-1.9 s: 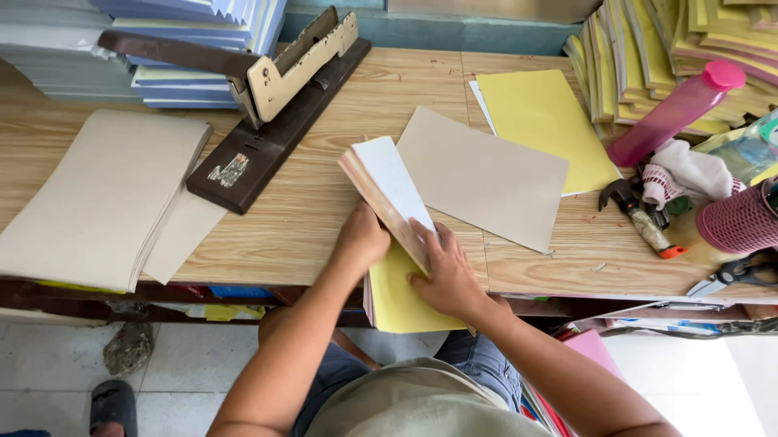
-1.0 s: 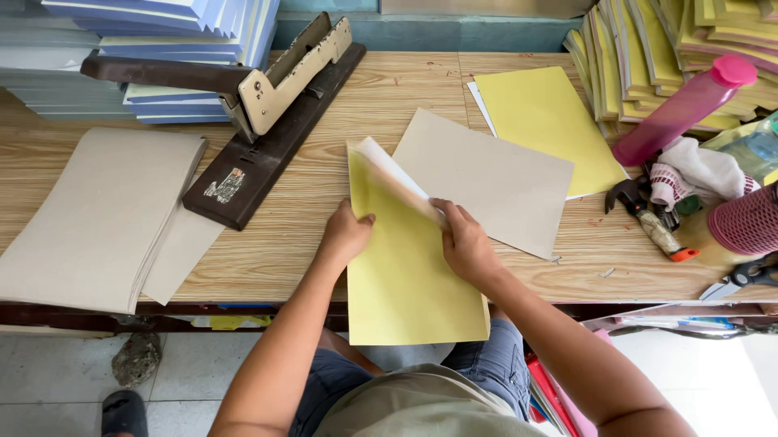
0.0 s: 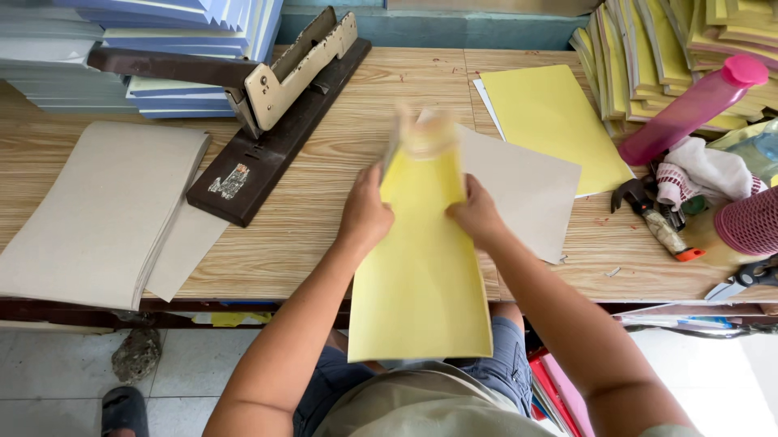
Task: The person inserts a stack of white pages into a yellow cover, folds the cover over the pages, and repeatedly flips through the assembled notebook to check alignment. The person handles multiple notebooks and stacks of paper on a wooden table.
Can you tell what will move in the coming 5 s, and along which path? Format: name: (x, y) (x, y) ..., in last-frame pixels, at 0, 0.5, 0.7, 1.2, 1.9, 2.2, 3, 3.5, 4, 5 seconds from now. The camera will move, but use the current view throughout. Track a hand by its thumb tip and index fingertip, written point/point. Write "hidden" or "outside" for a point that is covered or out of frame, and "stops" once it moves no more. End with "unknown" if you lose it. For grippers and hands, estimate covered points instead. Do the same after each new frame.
stack of yellow, pink and white pages: (421, 249) (416, 240) (430, 249) (431, 265) (424, 268) (420, 187) (421, 142) (423, 182) (424, 188) (436, 211)
left hand: (387, 204)/(381, 162) (385, 220)/(373, 204) (389, 237)/(393, 208) (388, 238)/(391, 207) (387, 260)/(368, 231) (383, 196)/(368, 172) (354, 149)/(321, 107) (365, 162)/(326, 125) (371, 183)/(344, 161) (329, 217)/(318, 176)
right hand: (446, 214)/(450, 179) (450, 229)/(456, 201) (444, 232)/(459, 190) (451, 228)/(460, 192) (457, 242)/(466, 217) (451, 197)/(458, 164) (496, 128)/(496, 114) (479, 162)/(490, 141) (471, 176)/(466, 174) (502, 193)/(500, 179)

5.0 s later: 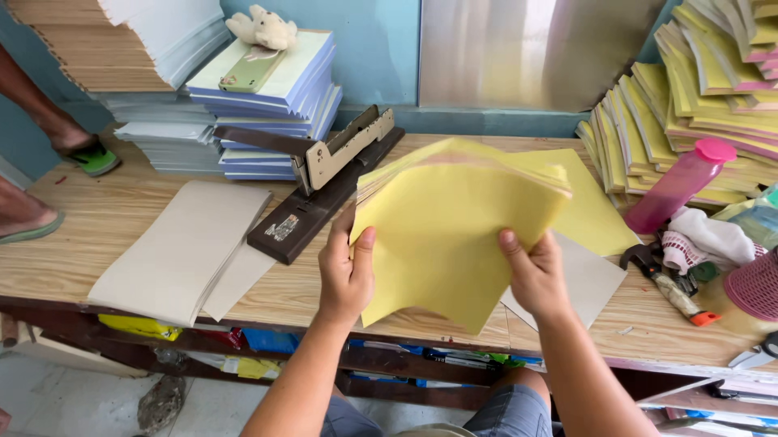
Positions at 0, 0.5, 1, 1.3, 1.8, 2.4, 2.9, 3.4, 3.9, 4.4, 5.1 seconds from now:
stack of yellow, pink and white pages: (445, 233) (436, 228) (436, 202) (433, 179) (454, 169) (430, 233) (427, 234) (430, 229) (430, 232) (423, 235) (420, 238)
left hand: (366, 226)/(361, 198) (392, 231)/(373, 203) (405, 217)/(395, 202) (390, 189)/(377, 173) (391, 176)/(403, 155) (397, 213)/(401, 202) (399, 214)/(405, 198) (396, 204)/(394, 206) (393, 222)/(404, 203) (398, 235)/(398, 205) (398, 229)/(394, 208)
right hand: (499, 226)/(498, 217) (475, 231)/(478, 219) (457, 217)/(461, 213) (455, 211)/(463, 201) (473, 182)/(467, 184) (449, 224)/(463, 215) (446, 218)/(458, 211) (457, 225)/(467, 210) (444, 222)/(466, 201) (451, 234)/(458, 195) (447, 238)/(423, 204)

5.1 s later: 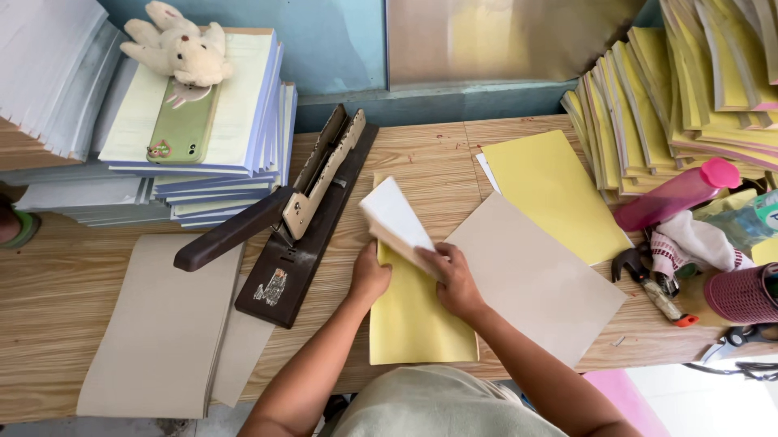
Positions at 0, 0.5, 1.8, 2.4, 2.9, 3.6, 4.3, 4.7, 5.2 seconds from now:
stack of yellow, pink and white pages: (417, 279) (417, 280) (426, 159) (417, 236) (412, 237) (379, 258) (388, 258) (439, 209) (421, 215)
left hand: (391, 267)/(382, 240) (395, 278)/(384, 261) (382, 199)/(362, 179) (371, 221)/(351, 202) (372, 226)/(361, 211) (375, 239)/(357, 217) (370, 236)/(360, 229) (347, 258)/(343, 252) (357, 236)/(349, 221)
right hand: (446, 280)/(418, 249) (449, 296)/(448, 269) (464, 227)/(476, 189) (468, 216)/(465, 209) (452, 215)/(449, 207) (370, 232)/(358, 175) (384, 235)/(360, 170) (485, 170)/(483, 171) (458, 239)/(461, 234)

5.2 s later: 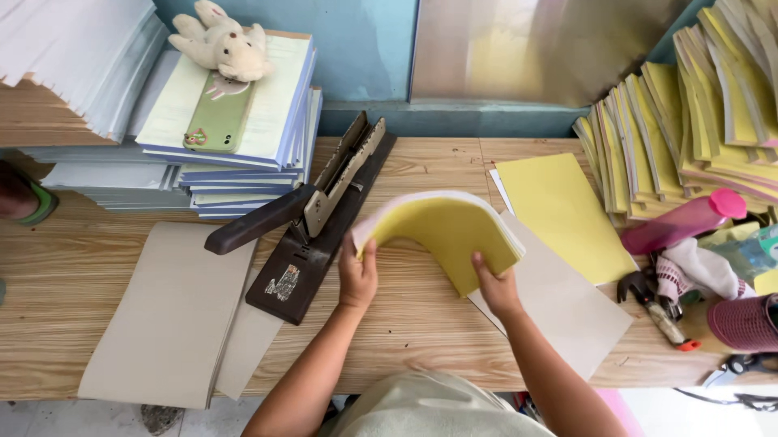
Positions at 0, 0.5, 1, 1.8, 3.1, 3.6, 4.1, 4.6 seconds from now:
stack of yellow, pink and white pages: (438, 223) (443, 254) (449, 230) (448, 244) (440, 262) (443, 273) (431, 292) (430, 303)
left hand: (375, 238)/(368, 223) (359, 238)/(356, 237) (386, 248)/(386, 242) (382, 254)/(366, 234) (389, 266)/(377, 262) (388, 284)/(376, 264) (383, 283)/(371, 272) (377, 284)/(370, 269)
right hand: (471, 250)/(473, 245) (518, 255)/(514, 253) (490, 255)/(487, 258) (503, 264)/(507, 252) (491, 271)/(493, 278) (484, 282)/(490, 263) (488, 298)/(482, 274) (501, 316)/(483, 284)

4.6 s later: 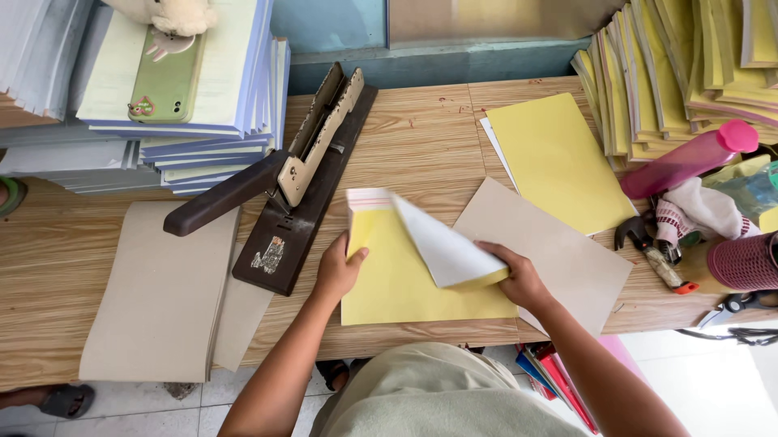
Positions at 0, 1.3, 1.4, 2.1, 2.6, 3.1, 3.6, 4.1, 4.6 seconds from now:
stack of yellow, pink and white pages: (422, 265) (448, 248) (447, 248) (423, 257) (434, 242) (420, 214) (436, 208) (434, 210) (421, 216)
left hand: (366, 250)/(358, 234) (373, 241)/(385, 225) (370, 244)/(390, 226) (368, 235)/(360, 221) (375, 231)/(362, 216) (365, 220)/(340, 193) (372, 214)/(355, 208) (365, 205)/(348, 200) (367, 220)/(349, 198)
right hand: (495, 273)/(475, 242) (486, 250)/(493, 242) (483, 248)/(490, 240) (496, 280)/(471, 255) (480, 247)/(485, 243) (493, 228)/(500, 213) (503, 212)/(509, 199) (505, 205)/(508, 194) (472, 214)/(488, 170)

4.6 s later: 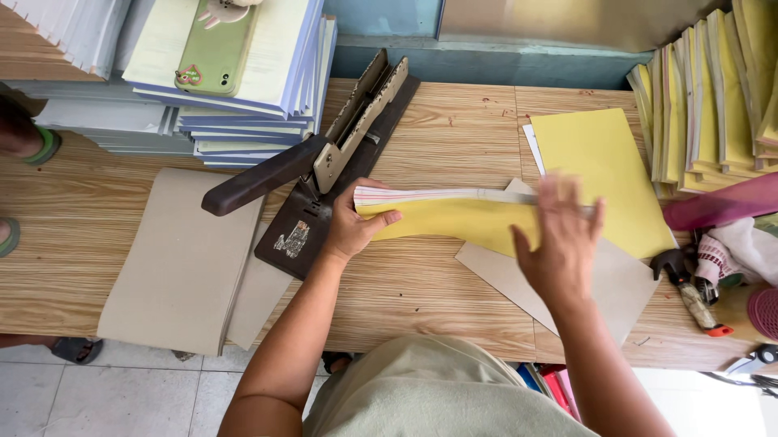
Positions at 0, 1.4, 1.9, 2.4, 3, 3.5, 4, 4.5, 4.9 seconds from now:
stack of yellow, pink and white pages: (459, 218) (445, 217) (469, 218) (508, 194) (511, 172) (496, 212) (505, 196) stops
left hand: (403, 216)/(387, 191) (399, 206)/(391, 191) (438, 213)/(444, 193) (453, 177)/(450, 159) (453, 180)/(442, 178) (452, 173)/(440, 143) (445, 151)/(453, 138) (462, 180)/(444, 157) (464, 180)/(447, 162)
right hand: (513, 224)/(541, 181) (496, 209)/(496, 193) (522, 215)/(512, 197) (636, 230)/(647, 168) (543, 207)/(536, 207) (542, 212)/(544, 202) (597, 187)/(586, 154) (571, 205)/(651, 169) (584, 218)/(610, 218)

